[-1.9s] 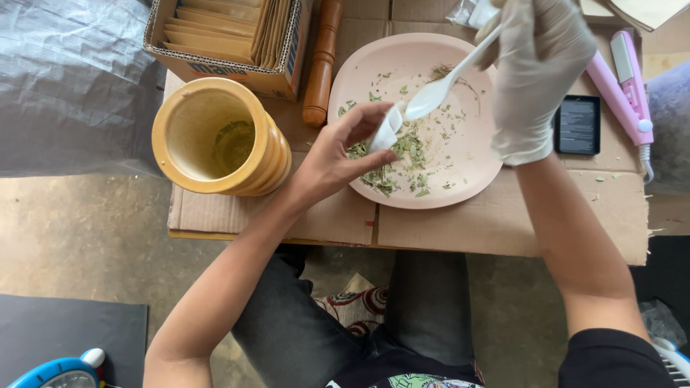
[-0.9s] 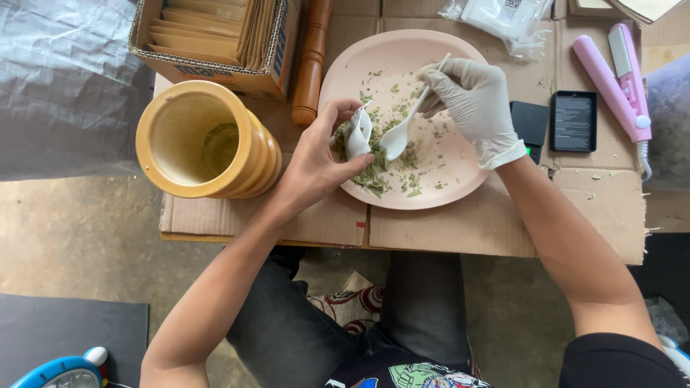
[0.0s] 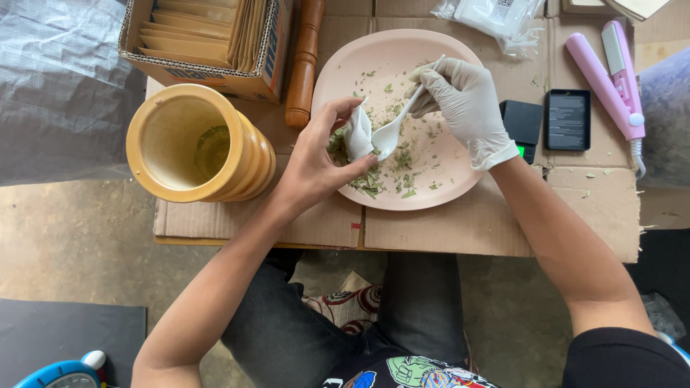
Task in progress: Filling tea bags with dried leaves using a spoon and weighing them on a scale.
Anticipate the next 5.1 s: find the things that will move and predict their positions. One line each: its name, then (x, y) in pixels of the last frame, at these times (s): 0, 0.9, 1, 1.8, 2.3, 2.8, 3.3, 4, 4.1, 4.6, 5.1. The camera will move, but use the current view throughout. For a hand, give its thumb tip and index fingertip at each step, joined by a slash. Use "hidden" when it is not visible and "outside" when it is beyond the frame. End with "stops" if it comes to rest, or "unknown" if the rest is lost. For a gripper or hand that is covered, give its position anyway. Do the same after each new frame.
white plastic spoon: (402, 114) (404, 115) (404, 114) (401, 117) (401, 117) (402, 116) (401, 122) (405, 114) (408, 110) (427, 95) (422, 95)
left hand: (375, 160)/(361, 104) (383, 159)/(370, 115) (384, 158)/(371, 114) (380, 157)/(370, 117) (383, 166)/(372, 119) (384, 158)/(372, 113) (381, 162)/(372, 119) (380, 151)/(367, 100) stops
right hand: (420, 72)/(412, 83) (413, 77)/(415, 95) (414, 77)/(414, 92) (408, 82)/(407, 99) (407, 83)/(409, 99) (411, 81)/(405, 95) (405, 86)/(404, 102) (419, 75)/(408, 86) (423, 70)/(411, 81) (464, 42)/(445, 56) (451, 48)/(435, 58)

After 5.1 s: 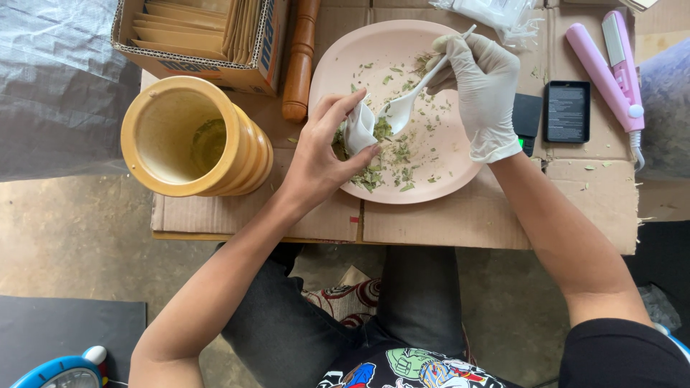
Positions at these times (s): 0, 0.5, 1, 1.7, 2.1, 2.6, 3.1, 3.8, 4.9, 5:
white plastic spoon: (420, 87) (426, 83) (421, 86) (413, 108) (420, 110) (429, 113) (428, 112) (418, 82) (400, 102) (400, 102)
white tea bag: (360, 128) (362, 133) (369, 132) (377, 139) (376, 140) (375, 137) (373, 135) (343, 112) (360, 118) (359, 119)
left hand: (377, 147)/(365, 92) (378, 151)/(367, 90) (381, 147)/(369, 88) (385, 154)/(383, 96) (385, 154)/(384, 99) (385, 155)/(385, 100) (380, 152)/(383, 97) (362, 131)/(341, 80) (373, 134)/(363, 90) (373, 134)/(362, 88)
right hand: (450, 38)/(434, 49) (466, 31)/(445, 41) (461, 40)/(444, 49) (439, 77)/(430, 67) (451, 80)/(441, 71) (469, 83)/(457, 74) (460, 88)/(454, 78) (443, 49)/(438, 41) (419, 65)/(410, 67) (418, 64)/(410, 67)

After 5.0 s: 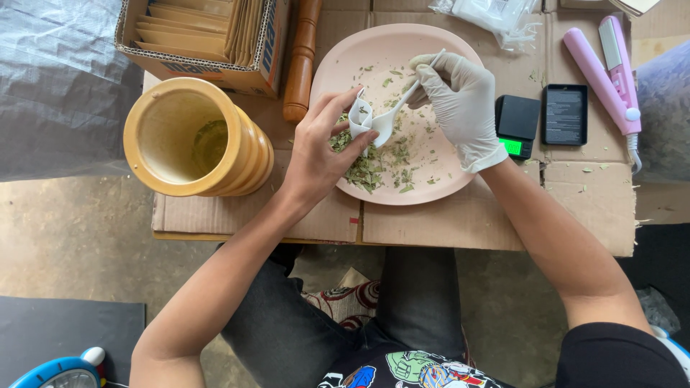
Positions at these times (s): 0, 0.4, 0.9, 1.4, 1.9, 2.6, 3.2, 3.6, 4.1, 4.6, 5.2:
white plastic spoon: (400, 103) (400, 105) (400, 104) (404, 104) (405, 104) (418, 95) (428, 85) (427, 86) (412, 107) (422, 105) (464, 65)
white tea bag: (360, 120) (362, 127) (360, 120) (367, 131) (368, 126) (356, 126) (368, 134) (369, 131) (373, 139) (374, 129) (350, 100)
left hand: (374, 134)/(363, 89) (377, 140)/(368, 96) (376, 133)/(359, 82) (381, 144)/(369, 97) (383, 139)/(369, 92) (372, 142)/(358, 85) (383, 148)/(366, 84) (370, 137)/(360, 76) (358, 125)/(360, 88) (356, 117)/(360, 81) (322, 94)/(318, 87)
right hand: (418, 66)/(411, 69) (415, 70)/(407, 75) (420, 69)/(409, 73) (418, 69)/(408, 75) (419, 67)/(412, 75) (442, 48)/(431, 56) (468, 36)/(452, 41) (462, 44)/(448, 47) (440, 81)/(432, 68) (457, 89)/(450, 77) (539, 38)/(518, 25)

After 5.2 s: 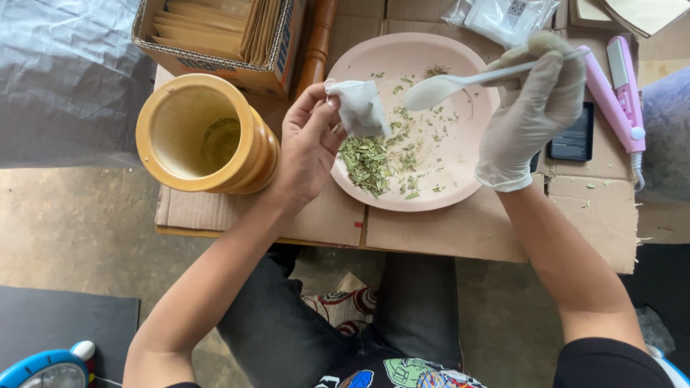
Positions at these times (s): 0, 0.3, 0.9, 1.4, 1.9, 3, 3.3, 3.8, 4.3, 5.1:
white plastic spoon: (474, 79) (462, 81) (435, 95) (441, 156) (435, 175) (415, 175) stops
white tea bag: (361, 109) (360, 113) (345, 125) (342, 124) (347, 142) (367, 143) (375, 143) (381, 128) stops
left hand: (334, 102)/(331, 95) (335, 110)/(336, 95) (354, 126)/(350, 106) (366, 147)/(353, 108) (350, 143)/(363, 120) (364, 136)/(361, 135) (365, 132)/(366, 130) (379, 142)/(371, 122) (381, 142)/(377, 130) (366, 132)/(361, 129)
right hand: (551, 57)/(530, 43) (523, 55)/(504, 50) (479, 50)/(464, 53) (474, 146)/(478, 133) (487, 188)/(477, 206) (381, 127)/(386, 113) (393, 125)/(398, 112) (378, 137)/(392, 83) (373, 142)/(389, 94) (385, 128)/(399, 85)

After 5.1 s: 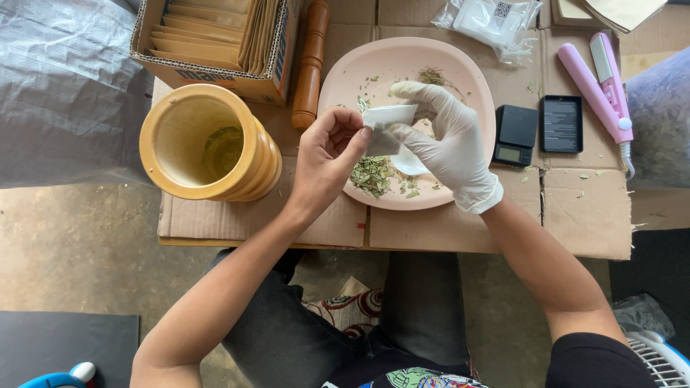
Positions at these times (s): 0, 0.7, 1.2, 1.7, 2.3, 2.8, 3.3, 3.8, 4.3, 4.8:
white tea bag: (386, 126) (382, 126) (380, 119) (374, 123) (382, 134) (388, 138) (392, 139) (390, 140) (382, 136) (381, 144)
left hand: (368, 130)/(364, 127) (382, 138)/(366, 106) (389, 145)/(372, 110) (385, 142)/(368, 109) (382, 140)/(376, 125) (399, 166)/(399, 141) (396, 165)/(400, 148) (391, 151)/(397, 142) (373, 135)/(371, 127) (369, 134)/(367, 137)
right hand: (387, 126)/(399, 84) (399, 111)/(404, 101) (381, 137)/(393, 112) (378, 134)/(389, 110) (399, 118)/(406, 110) (400, 113)/(408, 105) (405, 111)/(413, 102) (405, 117)/(411, 110) (394, 129)/(403, 117) (391, 132)/(400, 119)

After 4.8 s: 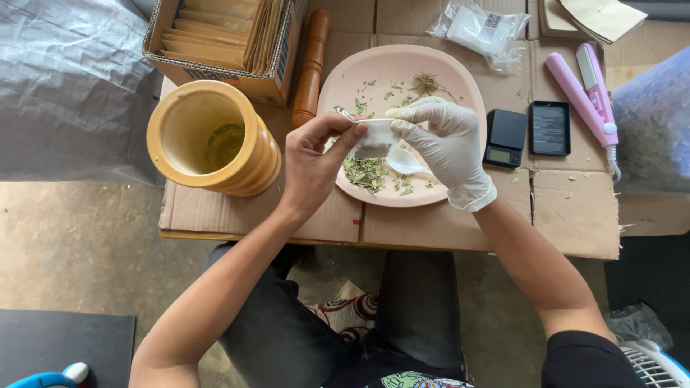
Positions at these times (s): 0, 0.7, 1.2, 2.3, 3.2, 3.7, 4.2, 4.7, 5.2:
white tea bag: (375, 138) (540, 74) (601, 97) (549, 94) (533, 106) (526, 115) stops
left hand: (364, 128)/(362, 130) (547, 52)/(545, 46) (601, 71)/(596, 74) (558, 73)/(547, 77) (527, 86)/(525, 87) (519, 94)/(520, 96) (523, 98)/(518, 98) (515, 98)/(516, 92) (522, 65)/(521, 57)
right hand: (385, 127)/(394, 115) (568, 44)/(573, 40) (558, 159)/(549, 148) (556, 102)/(559, 67) (547, 110)/(557, 73) (543, 116)/(548, 85) (549, 111)/(548, 89) (548, 111)/(547, 91) (560, 94)/(562, 91)

